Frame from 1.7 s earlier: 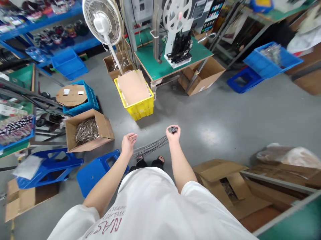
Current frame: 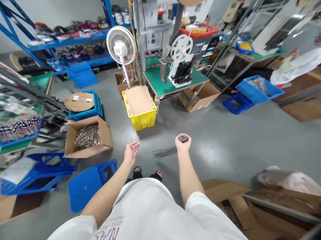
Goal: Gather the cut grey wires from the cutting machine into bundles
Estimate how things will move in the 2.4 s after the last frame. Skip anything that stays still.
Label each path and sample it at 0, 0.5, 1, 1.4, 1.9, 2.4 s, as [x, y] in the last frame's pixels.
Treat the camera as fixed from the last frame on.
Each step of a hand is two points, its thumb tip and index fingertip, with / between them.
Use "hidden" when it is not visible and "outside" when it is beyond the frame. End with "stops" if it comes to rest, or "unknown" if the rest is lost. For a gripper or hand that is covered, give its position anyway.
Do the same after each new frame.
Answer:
bundle of grey wires: [170, 151] [211, 130] [149, 154] [137, 157] [193, 134] [186, 139]
left hand: [130, 145]/[136, 144] [147, 131]/[154, 129] [108, 158]/[115, 153] [116, 151]/[122, 148] [131, 142]/[137, 140] [142, 139]/[147, 136]
right hand: [185, 136]/[186, 139] [167, 135]/[169, 135] [164, 140]/[166, 143] [160, 140]/[162, 142] [179, 130]/[180, 133] [170, 138]/[172, 140]

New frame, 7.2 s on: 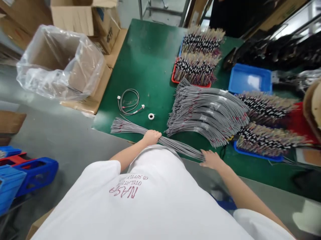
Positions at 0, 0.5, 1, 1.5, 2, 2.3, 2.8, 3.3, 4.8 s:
bundle of grey wires: [160, 139] [157, 136] [155, 137] [152, 139] [148, 142] [148, 141] [148, 141] [148, 142] [146, 143]
small white tape roll: [151, 116] [151, 116] [153, 116] [147, 145] [146, 147] [144, 143] [145, 145] [142, 147] [142, 152]
left hand: [158, 138]/[159, 137] [156, 138]/[158, 135] [156, 117]/[153, 112] [146, 143]/[145, 143] [142, 145]/[145, 145] [137, 142]/[141, 144] [141, 143]/[142, 145] [138, 144]/[142, 145] [142, 145]/[143, 147]
right hand: [201, 160]/[199, 150] [158, 144]/[159, 144] [156, 143]/[156, 141] [152, 145]/[150, 141] [147, 150]/[147, 145] unknown

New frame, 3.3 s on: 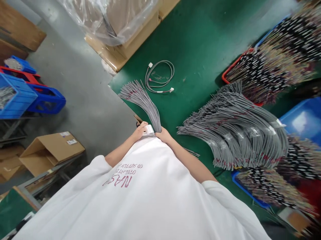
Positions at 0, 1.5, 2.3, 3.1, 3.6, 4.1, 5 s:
small white tape roll: [149, 129] [146, 134] [161, 122] [150, 131] [151, 129] [150, 130] [149, 133]
left hand: [148, 126]/[151, 128] [151, 129]/[151, 131] [166, 115]/[161, 117] [152, 126]/[154, 129] [150, 123]/[154, 125] [171, 117]/[164, 118] [151, 128]/[153, 129]
right hand: [154, 134]/[154, 129] [153, 133]/[157, 131] [156, 133]/[159, 130] stops

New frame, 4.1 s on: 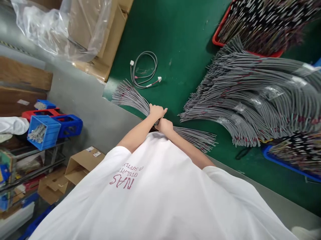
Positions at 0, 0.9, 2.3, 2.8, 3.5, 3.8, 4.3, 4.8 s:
bundle of grey wires: [156, 121] [158, 122] [158, 118] [157, 112] [158, 118] stops
small white tape roll: [150, 127] [150, 128] [163, 110] [162, 111] [160, 111] [161, 112] [156, 119] [151, 125]
left hand: [167, 108]/[162, 111] [150, 125]/[153, 125] [160, 96]/[164, 105] [169, 98]/[167, 104] [155, 121]/[154, 112] [162, 116]/[162, 106] [155, 117]/[157, 115] [155, 124]/[156, 123]

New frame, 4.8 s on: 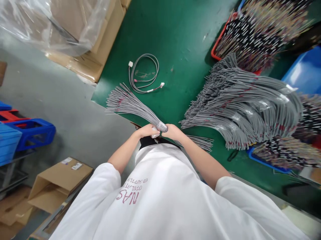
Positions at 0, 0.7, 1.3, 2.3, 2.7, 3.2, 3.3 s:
bundle of grey wires: [162, 127] [165, 135] [159, 177] outside outside outside outside
small white tape roll: [155, 135] [174, 137] [204, 141] hidden hidden hidden hidden
left hand: [160, 133]/[160, 132] [195, 109]/[194, 104] [152, 171]/[159, 167] outside outside outside outside
right hand: [162, 134]/[162, 131] [166, 145]/[166, 144] [160, 187]/[161, 180] outside outside outside outside

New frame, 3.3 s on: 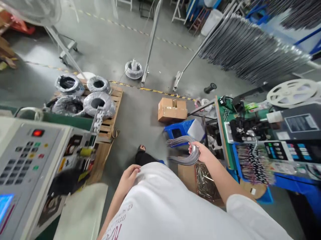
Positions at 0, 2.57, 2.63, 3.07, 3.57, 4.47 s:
bundle of grey wires: [195, 151] hidden [259, 77] [290, 72] outside outside

